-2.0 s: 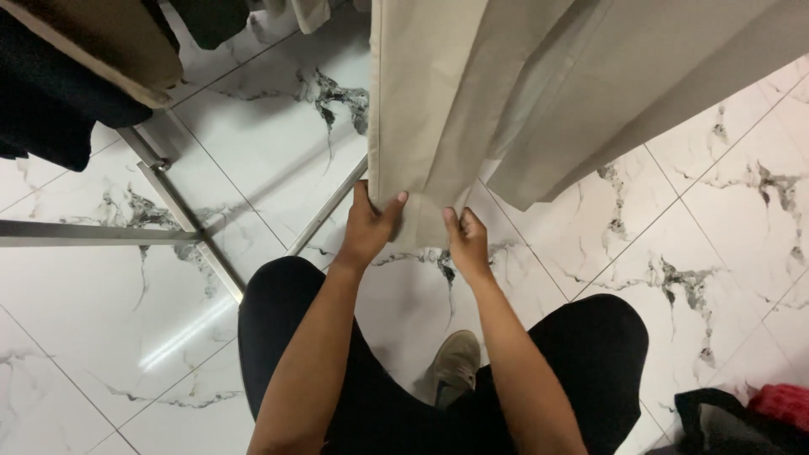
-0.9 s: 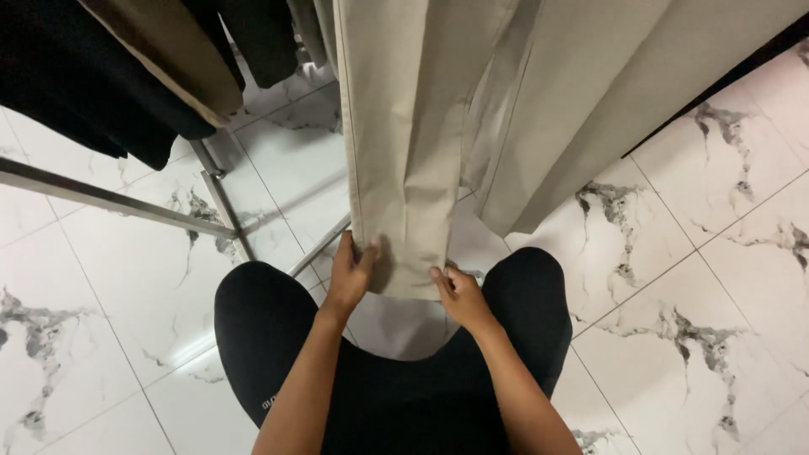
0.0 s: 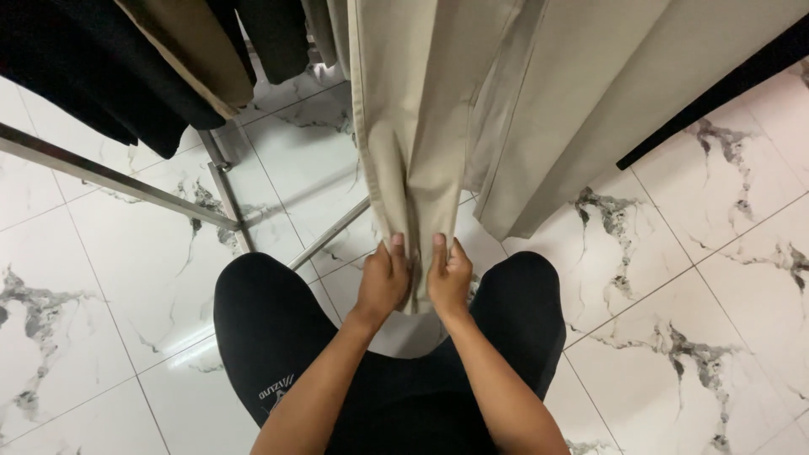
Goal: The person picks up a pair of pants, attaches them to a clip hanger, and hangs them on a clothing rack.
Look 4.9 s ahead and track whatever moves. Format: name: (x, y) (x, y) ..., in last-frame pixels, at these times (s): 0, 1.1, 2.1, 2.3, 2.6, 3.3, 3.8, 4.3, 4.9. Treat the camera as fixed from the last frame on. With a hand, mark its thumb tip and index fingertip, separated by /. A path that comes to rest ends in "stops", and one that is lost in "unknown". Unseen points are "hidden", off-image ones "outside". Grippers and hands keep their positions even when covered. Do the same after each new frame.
beige pants on a clip hanger: (468, 95) (484, 70) (498, 35) (514, 27) outside outside outside outside outside
left hand: (394, 236)/(402, 252) (373, 215)/(379, 226) (369, 154)/(375, 195) (387, 127)/(375, 122) (400, 70)/(410, 119) (375, 39)/(374, 56) outside outside/(374, 15) outside
right hand: (440, 233)/(437, 261) (464, 221)/(455, 241) (496, 164)/(480, 187) (478, 172)/(470, 205) (499, 103)/(478, 122) (524, 113)/(496, 144) outside outside/(545, 15) outside

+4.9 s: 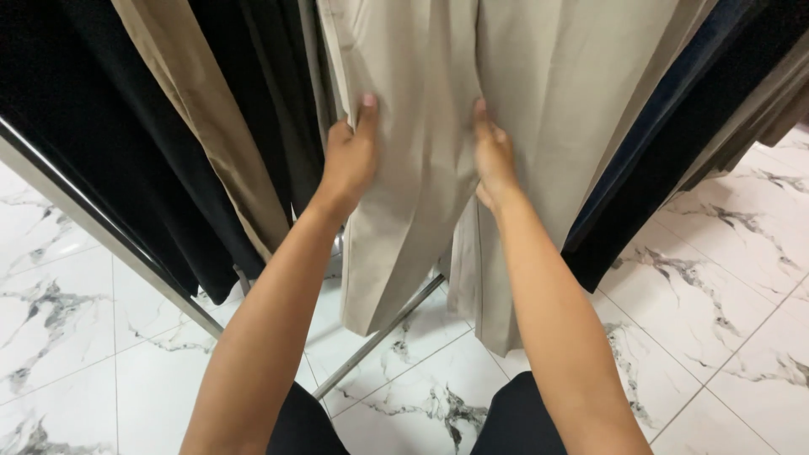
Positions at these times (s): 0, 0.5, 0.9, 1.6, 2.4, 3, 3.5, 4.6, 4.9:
beige pants on a clip hanger: (461, 114) (473, 100) (469, 92) (467, 65) (436, 166) (439, 231) (451, 252) (485, 230) (485, 230)
left hand: (374, 91)/(388, 130) (358, 124)/(371, 163) (313, 62)/(329, 65) (318, 63)/(336, 97) (363, 293)/(367, 285) (372, 345)/(373, 347) (367, 394)/(372, 391) (373, 404)/(374, 399) (379, 412)/(382, 412)
right hand: (475, 89)/(467, 105) (468, 141)/(455, 144) (472, 113)/(466, 106) (508, 71)/(496, 85) (414, 264)/(434, 271) (406, 348)/(420, 358) (405, 397)/(409, 408) unknown

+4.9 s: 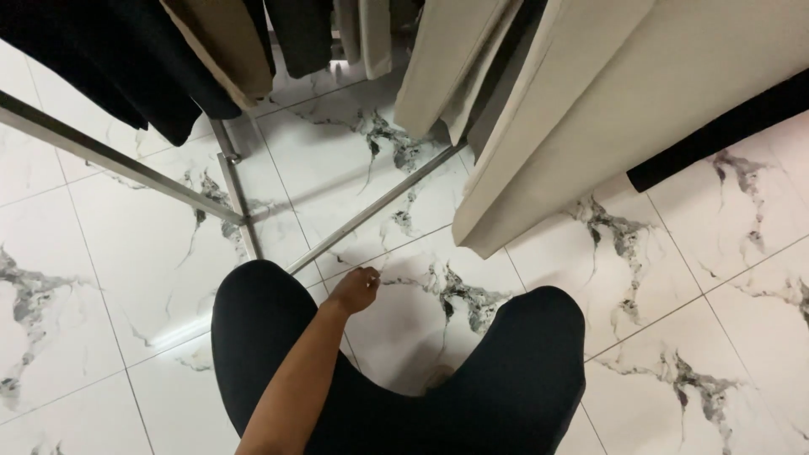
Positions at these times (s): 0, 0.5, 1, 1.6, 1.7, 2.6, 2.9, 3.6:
beige pants on a clip hanger: (556, 88) (556, 88) (556, 88) (556, 88) (556, 88) outside outside outside
left hand: (374, 280)/(377, 278) (369, 365)/(372, 375) outside outside outside unknown

